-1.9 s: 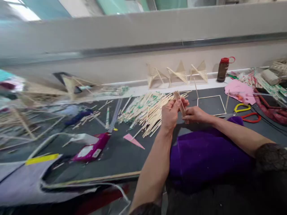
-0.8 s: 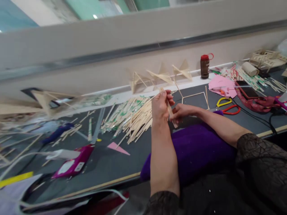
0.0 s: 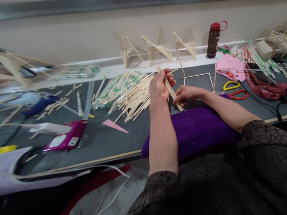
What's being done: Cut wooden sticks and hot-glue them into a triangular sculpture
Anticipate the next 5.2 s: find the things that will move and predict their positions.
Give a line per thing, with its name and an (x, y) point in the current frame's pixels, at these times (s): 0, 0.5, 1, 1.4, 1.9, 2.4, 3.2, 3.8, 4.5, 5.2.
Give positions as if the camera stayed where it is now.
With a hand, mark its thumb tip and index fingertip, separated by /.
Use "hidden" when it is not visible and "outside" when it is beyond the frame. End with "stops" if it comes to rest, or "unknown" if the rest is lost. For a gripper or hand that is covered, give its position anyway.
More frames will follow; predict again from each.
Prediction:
bundle of wooden sticks: (170, 89) (169, 84) (175, 85) (174, 88) (175, 87) (172, 88) (177, 86) (175, 84) (180, 84) (182, 86)
single wooden stick: hidden hidden hidden hidden hidden (189, 72) (182, 75) (182, 92) hidden hidden
left hand: (162, 69)/(167, 70) (164, 58)/(168, 66) (158, 64)/(162, 65) (157, 67)/(159, 67) (157, 69)/(162, 66) (152, 72)/(156, 71) (183, 62)/(189, 71) (178, 61)/(184, 70) (184, 66)/(187, 75) (186, 70)/(188, 77)
right hand: (175, 103)/(177, 104) (188, 101)/(192, 101) (218, 96)/(220, 101) (192, 93)/(192, 100) (189, 100)/(192, 102) (207, 82)/(205, 86) (180, 49)/(177, 52) (168, 59)/(164, 58) (175, 65)/(171, 65) (178, 69)/(170, 68)

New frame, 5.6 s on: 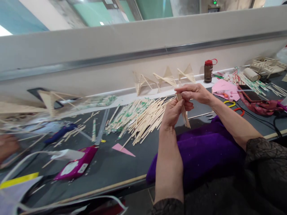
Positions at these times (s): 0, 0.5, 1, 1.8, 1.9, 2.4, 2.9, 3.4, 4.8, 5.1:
bundle of wooden sticks: (184, 110) (184, 110) (185, 112) (204, 79) (189, 105) (186, 112) (188, 111) (199, 115) stops
scissors with red and yellow handles: (227, 109) (227, 109) (227, 109) (227, 109) (227, 109) (227, 109) (227, 109) (227, 109) (221, 110) (221, 109)
left hand: (186, 98)/(188, 101) (187, 98)/(189, 103) (187, 97)/(191, 105) (185, 95)/(192, 105) (178, 91)/(193, 104) (189, 95)/(191, 97) (200, 102)/(197, 107) (211, 108)/(207, 115) (207, 109)/(208, 113) (208, 108)/(208, 113)
right hand: (180, 95)/(172, 92) (179, 95)/(173, 95) (178, 97)/(180, 102) (209, 70)/(207, 74) (188, 108)/(189, 113) (189, 136)/(190, 137) (199, 103)/(199, 104) (203, 101)/(204, 107) (228, 111)/(223, 108) (229, 111)/(224, 107)

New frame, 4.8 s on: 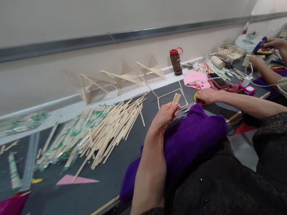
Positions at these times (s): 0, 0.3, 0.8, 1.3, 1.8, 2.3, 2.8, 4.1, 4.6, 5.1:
bundle of wooden sticks: (171, 112) (171, 112) (169, 111) (161, 110) (148, 109) (139, 108) (129, 112) (129, 113) (130, 116) (152, 108)
scissors with red and yellow handles: (195, 102) (195, 101) (196, 101) (197, 90) (146, 83) (160, 87) (157, 94) (156, 99) (158, 100) (158, 89)
left hand: (179, 104)/(180, 109) (179, 104)/(180, 109) (177, 101)/(177, 106) (166, 95)/(168, 101) (151, 93)/(153, 100) (140, 91)/(146, 97) (130, 96)/(136, 99) (137, 101)/(137, 107) (127, 99)/(131, 104) (159, 100)/(156, 106)
right hand: (202, 102)/(197, 99) (204, 101)/(198, 98) (204, 99)/(199, 97) (199, 98)/(199, 92) (145, 104)/(147, 94) (156, 98)/(161, 95) (157, 106)/(163, 100) (158, 111)/(163, 104) (159, 110)/(167, 105) (157, 102)/(162, 98)

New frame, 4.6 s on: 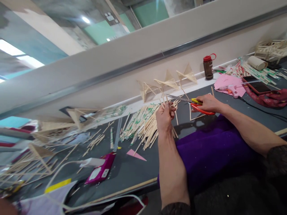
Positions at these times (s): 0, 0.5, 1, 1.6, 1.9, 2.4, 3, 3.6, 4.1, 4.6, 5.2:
bundle of wooden sticks: (170, 113) (186, 109) (187, 110) (188, 111) (175, 109) (171, 109) (170, 108) (173, 109) (172, 109) stops
scissors with red and yellow handles: (191, 102) (192, 92) (196, 87) (195, 89) (192, 93) (190, 103) stops
left hand: (170, 100)/(171, 104) (193, 103)/(190, 107) unknown
right hand: (191, 111)/(198, 107) (191, 104)/(194, 101) (192, 98)/(196, 96) (190, 99)/(195, 98) (188, 104)/(194, 102) (190, 116)/(195, 109) (190, 117)/(193, 109) (191, 119)/(193, 111) (192, 113)/(193, 112) (190, 112)/(194, 111) (190, 116)/(193, 110)

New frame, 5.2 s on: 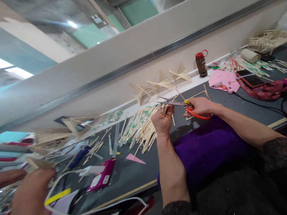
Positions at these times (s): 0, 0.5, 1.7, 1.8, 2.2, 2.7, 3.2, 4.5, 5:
bundle of wooden sticks: (164, 110) (164, 110) (167, 110) (167, 110) (169, 109) (171, 109) stops
left hand: (171, 106)/(172, 108) (170, 106)/(171, 112) (172, 107)/(173, 116) (172, 107)/(173, 116) (172, 107)/(174, 113) (173, 106)/(176, 113) (175, 105)/(175, 117) (175, 105)/(176, 112) (176, 105)/(178, 113)

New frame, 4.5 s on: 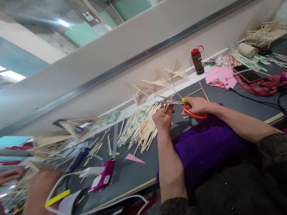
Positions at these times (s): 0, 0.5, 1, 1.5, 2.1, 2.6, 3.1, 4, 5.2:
left hand: (171, 104)/(172, 111) (172, 104)/(174, 112) (171, 103)/(172, 107) (171, 104)/(174, 110) (173, 103)/(175, 111) (174, 102)/(176, 111) (172, 103)/(175, 110) (172, 104)/(173, 116) (173, 103)/(176, 106)
right hand: (183, 115)/(185, 107) (184, 114)/(186, 109) (184, 113)/(186, 107) (183, 115)/(186, 107) (184, 115)/(186, 107) (184, 115)/(187, 107) (184, 115)/(186, 106) (185, 115)/(188, 108) (188, 106)/(190, 105)

